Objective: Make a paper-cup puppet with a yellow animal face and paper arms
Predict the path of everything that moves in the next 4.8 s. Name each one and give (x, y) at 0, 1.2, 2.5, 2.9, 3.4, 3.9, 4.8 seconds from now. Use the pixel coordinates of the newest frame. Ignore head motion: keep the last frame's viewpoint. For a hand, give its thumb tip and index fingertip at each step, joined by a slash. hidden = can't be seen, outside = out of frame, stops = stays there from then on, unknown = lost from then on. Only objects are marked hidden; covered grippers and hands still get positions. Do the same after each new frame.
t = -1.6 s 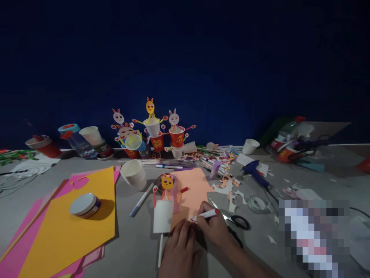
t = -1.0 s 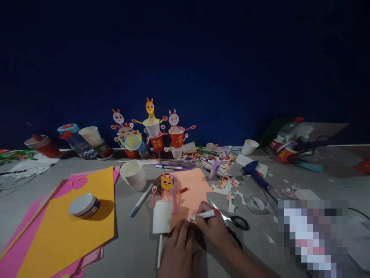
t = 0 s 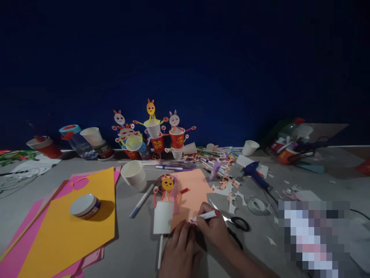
right hand: (200, 218)/(202, 221) (200, 217)/(202, 222) (201, 217)/(203, 221) (201, 217)/(203, 221) (201, 216)/(203, 220) (202, 215)/(204, 220) (202, 207)/(197, 205)

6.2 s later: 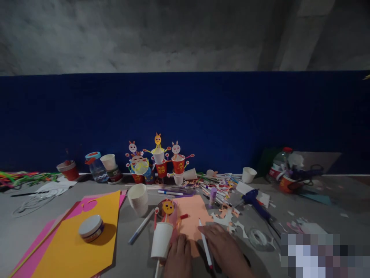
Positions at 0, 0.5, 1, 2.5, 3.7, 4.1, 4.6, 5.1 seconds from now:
white marker with red end: (205, 245) (200, 246) (196, 239) (204, 221) (217, 236) (197, 209) (199, 207) (199, 207)
red marker cap: (184, 216) (184, 216) (184, 216) hidden (200, 229) (189, 201) (190, 198) (190, 198)
left hand: (183, 253)/(189, 242) (184, 254)/(189, 247) (186, 252)/(190, 251) (194, 215)/(192, 206) (198, 226)/(200, 230) (192, 212)/(192, 205) (189, 243)/(192, 242) (190, 250)/(193, 248)
right hand: (212, 239)/(196, 231) (214, 240)/(198, 228) (206, 253)/(193, 247) (210, 228)/(208, 229) (214, 231)/(215, 237) (208, 246)/(201, 244) (211, 253)/(202, 253) (211, 258)/(200, 256)

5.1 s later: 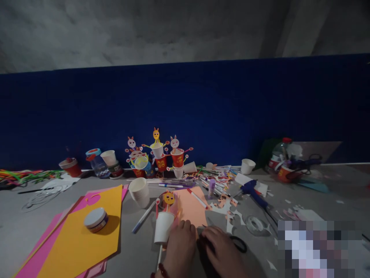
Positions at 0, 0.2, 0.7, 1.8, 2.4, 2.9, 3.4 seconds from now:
black-handled scissors: (236, 242) (236, 242) (236, 242) (236, 242) (236, 242) (236, 242) (223, 239)
left hand: (189, 237)/(193, 235) (189, 239)/(194, 235) (187, 241)/(195, 241) (195, 245)/(203, 244) (193, 246)/(200, 244) (198, 244)/(198, 242) (197, 237)/(195, 250)
right hand: (209, 243)/(199, 242) (206, 242)/(197, 241) (206, 245)/(197, 235) (212, 241)/(202, 239) (213, 247)/(203, 246) (208, 245)/(205, 250) (220, 241)/(220, 247)

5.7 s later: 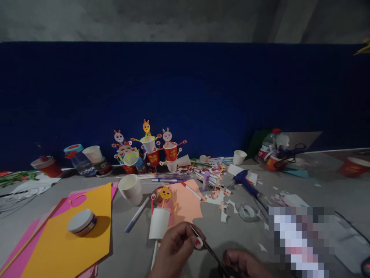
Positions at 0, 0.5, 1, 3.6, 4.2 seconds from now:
left hand: (201, 236)/(199, 247) (201, 235)/(198, 247) (196, 231)/(197, 244) (196, 235)/(195, 250) (198, 243)/(200, 259)

